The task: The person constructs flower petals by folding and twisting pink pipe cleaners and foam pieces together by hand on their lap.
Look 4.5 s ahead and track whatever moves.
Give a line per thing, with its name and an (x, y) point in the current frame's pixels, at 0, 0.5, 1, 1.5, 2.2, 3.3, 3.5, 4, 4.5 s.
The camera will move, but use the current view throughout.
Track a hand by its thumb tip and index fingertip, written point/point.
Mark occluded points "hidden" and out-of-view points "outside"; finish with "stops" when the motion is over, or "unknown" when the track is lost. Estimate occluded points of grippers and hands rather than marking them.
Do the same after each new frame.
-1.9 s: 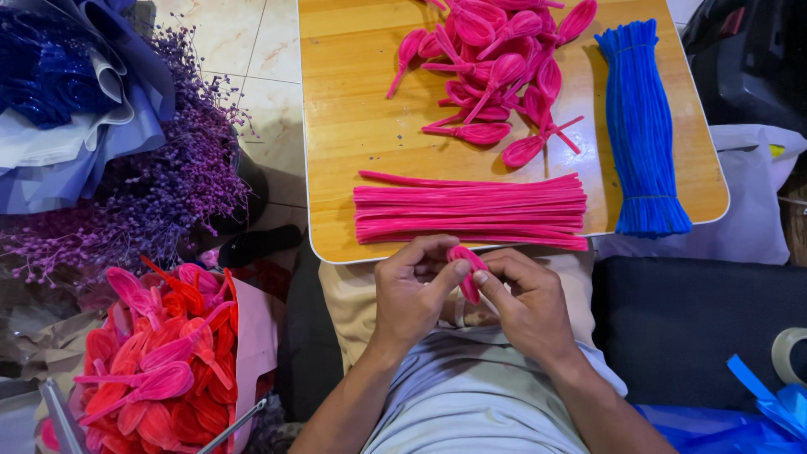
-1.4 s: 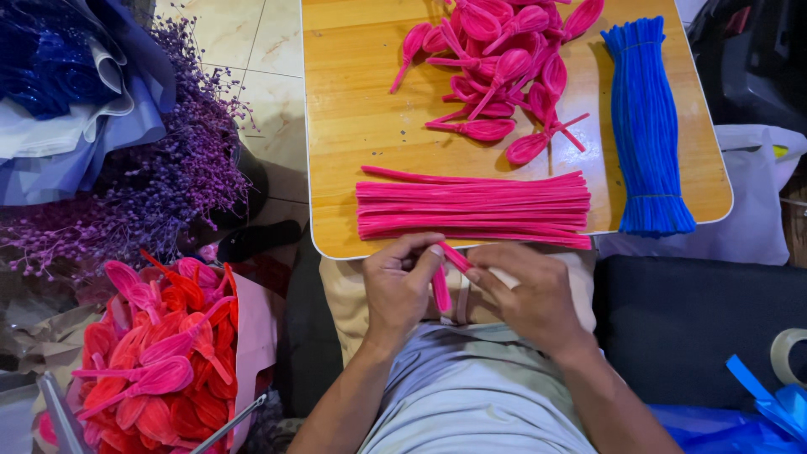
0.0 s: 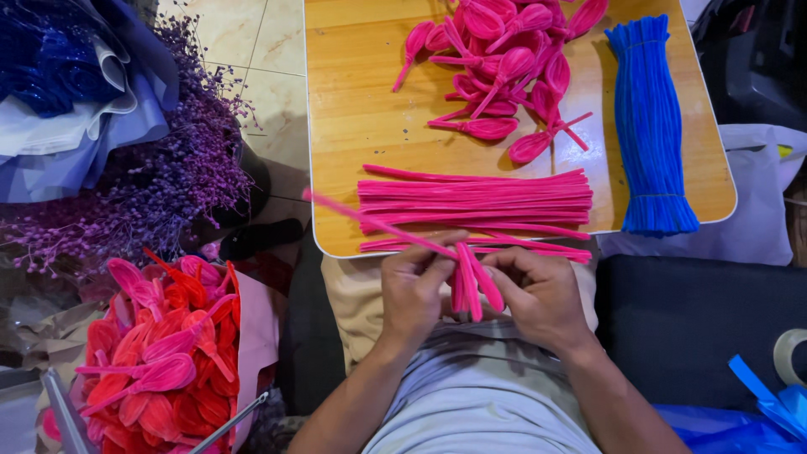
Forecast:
pink pipe cleaner petal: (468, 282) (468, 296) (473, 320) (478, 319) (485, 281) (486, 270) (466, 308) (478, 274) (457, 285)
single pink pipe cleaner: (406, 236) (453, 248) (489, 246) (497, 247) (537, 228) (491, 224) (484, 236) (475, 230) (439, 238)
left hand: (459, 252)/(463, 231) (467, 256)/(477, 250) (492, 271)/(497, 287) (499, 301)/(505, 302) (488, 274)/(495, 292) (483, 277)/(477, 279) (476, 273)/(486, 315) (481, 281)/(475, 278) (460, 256)/(458, 264)
right hand: (484, 266)/(477, 264) (492, 285)/(483, 281) (510, 260)/(495, 264) (512, 249)/(498, 259) (534, 250)/(521, 249) (489, 262)/(494, 273) (479, 279)/(491, 291) (481, 269)/(484, 276) (502, 259)/(493, 256)

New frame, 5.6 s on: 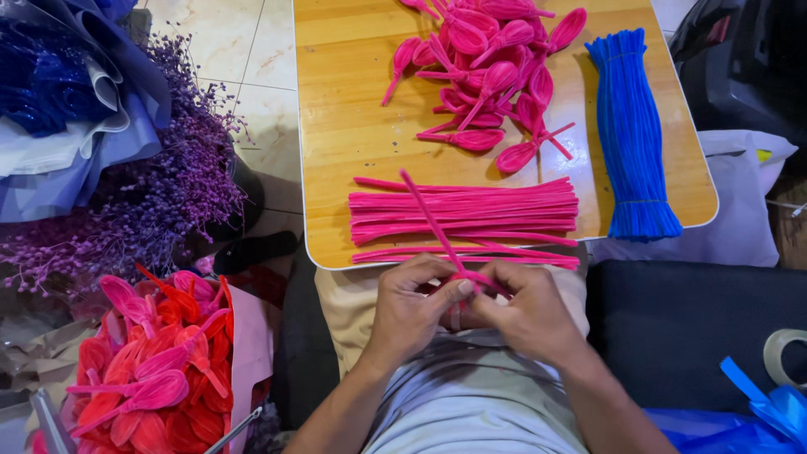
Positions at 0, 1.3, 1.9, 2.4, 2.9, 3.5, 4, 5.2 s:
pink pipe cleaner petal: (464, 282) (352, 297) (451, 306) (457, 306) (463, 302) (470, 300) (473, 305) (456, 302)
single pink pipe cleaner: (441, 240) (299, 276) (415, 243) (436, 234) (428, 233) (423, 241) (401, 286) (403, 240)
left hand: (474, 281)/(466, 278) (355, 298)/(348, 298) (455, 294)/(444, 302) (467, 287)/(461, 291) (456, 304)/(466, 291) (453, 302)/(454, 302) (455, 308)/(449, 319) (465, 284)/(450, 297)
right hand: (469, 299)/(470, 292) (360, 304)/(371, 308) (464, 299)/(463, 310) (456, 308)/(458, 320) (451, 298)/(475, 323) (444, 321)/(460, 325) (468, 324)/(492, 330) (454, 309)/(455, 329)

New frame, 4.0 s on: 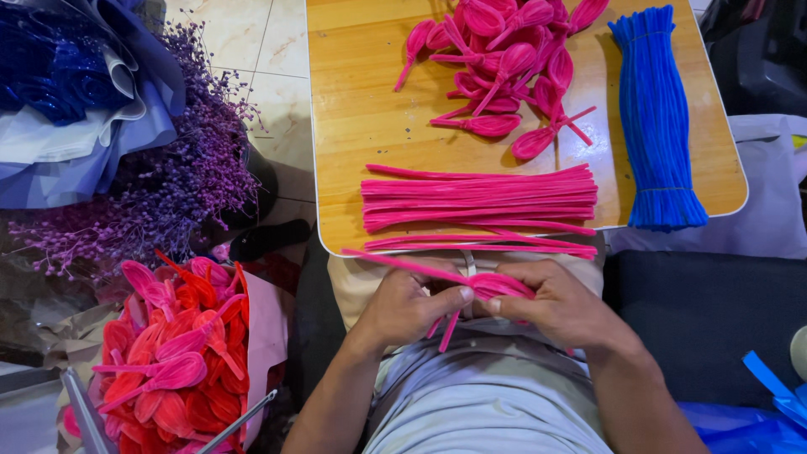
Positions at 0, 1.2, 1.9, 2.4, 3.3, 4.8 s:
pink pipe cleaner petal: (489, 288) (472, 285) (479, 261) (485, 270) (471, 278) (490, 299)
single pink pipe cleaner: (416, 267) (418, 221) (416, 211) hidden hidden hidden
left hand: (471, 291)/(465, 301) (482, 266)/(466, 279) (483, 252)/(465, 255) (470, 263)/(471, 256) (478, 263)/(469, 277) (471, 293)/(461, 313)
right hand: (484, 307)/(509, 313) (469, 291)/(471, 312) (473, 280)/(470, 309) (483, 281)/(497, 319) (457, 296)/(481, 324) (490, 294)/(478, 285)

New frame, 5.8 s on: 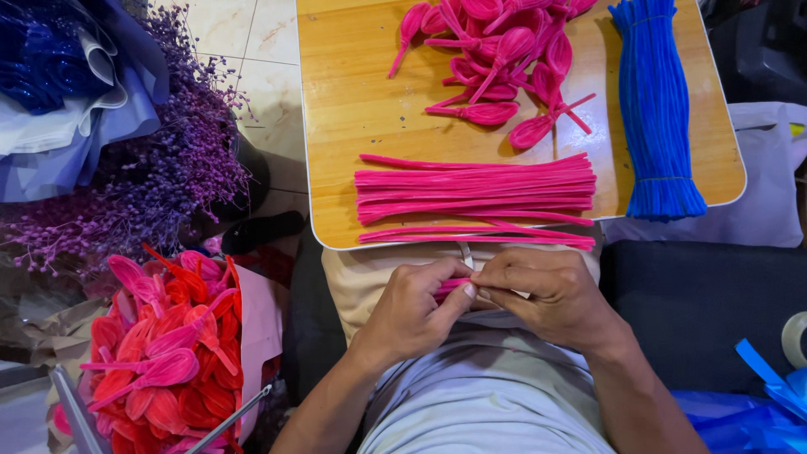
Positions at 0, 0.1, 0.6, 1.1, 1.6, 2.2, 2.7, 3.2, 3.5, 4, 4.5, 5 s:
pink pipe cleaner petal: (454, 289) (454, 289) (459, 286) (460, 262) (493, 304) (471, 274) (469, 272) (476, 269) (448, 280) (468, 284) (463, 291) (450, 282)
left hand: (476, 282)/(476, 286) (476, 283)/(475, 293) (475, 286)/(478, 297) (459, 263)/(466, 267) (487, 311)/(485, 316) (461, 277)/(464, 267) (467, 277)/(477, 270) (470, 277)/(481, 267) (465, 282)/(474, 276) (473, 287)/(473, 279) (471, 297)/(473, 290) (468, 289)/(469, 282)
right hand: (476, 289)/(467, 288) (480, 288)/(472, 291) (495, 269)/(490, 272) (460, 298)/(469, 309) (486, 269)/(489, 277) (483, 296)/(491, 302) (475, 279)/(479, 291) (482, 260)/(487, 260) (476, 267)/(471, 266) (485, 282)/(492, 309) (478, 278)/(492, 300) (479, 282)/(476, 270)

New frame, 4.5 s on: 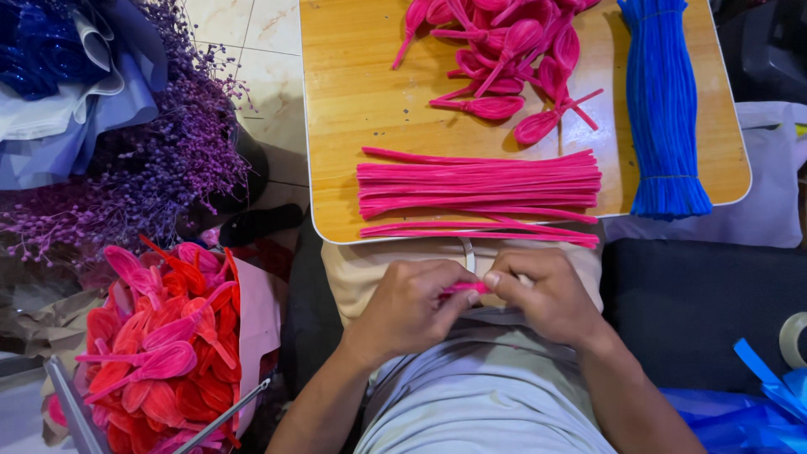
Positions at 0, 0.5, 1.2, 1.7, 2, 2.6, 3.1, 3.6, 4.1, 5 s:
pink pipe cleaner petal: (467, 288) (454, 279) (452, 282) (438, 251) (461, 260) (471, 266) (463, 255) (480, 243) (499, 258) (499, 270)
left hand: (475, 293)/(477, 287) (472, 285)/(473, 279) (471, 289)/(472, 287) (458, 253)/(426, 212) (475, 260)/(465, 253) (476, 238)/(475, 239) (460, 222)/(464, 243) (478, 240)/(481, 246) (489, 285)/(480, 299) (478, 295)/(478, 317)
right hand: (482, 275)/(495, 297) (483, 279)/(481, 266) (484, 285)/(479, 278) (472, 279)/(473, 299) (457, 277)/(451, 293) (464, 283)/(465, 302) (456, 277)/(465, 310) (476, 256)/(480, 300) (502, 242)/(500, 238) (538, 228)/(511, 225)

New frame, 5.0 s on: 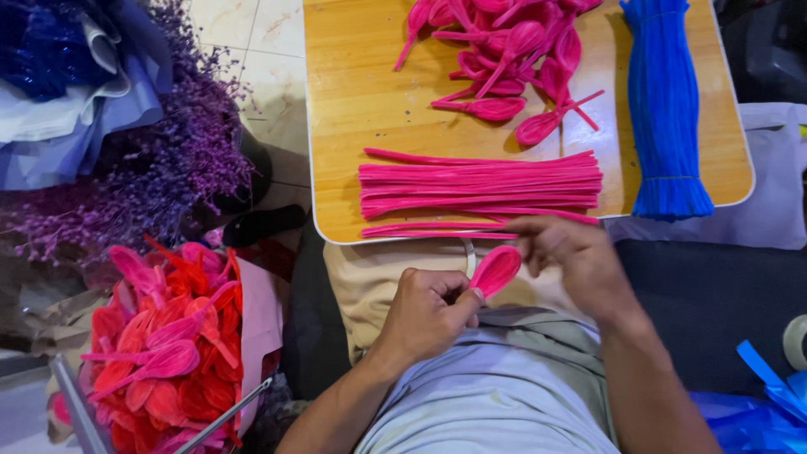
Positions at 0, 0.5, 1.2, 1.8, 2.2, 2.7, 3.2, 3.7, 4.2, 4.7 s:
pink pipe cleaner petal: (494, 271) (494, 292) (495, 275) (491, 276) (490, 288) (513, 143) (450, 106) stops
pile of pink pipe cleaner petals: (507, 39) (507, 39) (507, 39) (507, 39) (507, 39) (507, 39) (496, 38) (470, 35) stops
pink pipe cleaner petal: (419, 19) (419, 19) (419, 19) (419, 19) (419, 19) (419, 19) (419, 19) (369, 20) stops
left hand: (476, 297)/(476, 319) (502, 284)/(495, 316) (489, 283)/(482, 318) (484, 281)/(479, 319) (477, 278)/(470, 318) (469, 268)/(473, 279) (468, 270)/(470, 272) (450, 249)/(449, 250) (430, 240)/(431, 220) (423, 238)/(418, 232)
right hand: (536, 230)/(509, 227) (503, 284)/(476, 265) (500, 248)/(480, 247) (500, 244)/(513, 290) (491, 274)/(479, 275) (540, 170)/(550, 131) (466, 72)/outside (447, 39)/(501, 9) (500, 242)/(500, 224) (514, 229)/(509, 226)

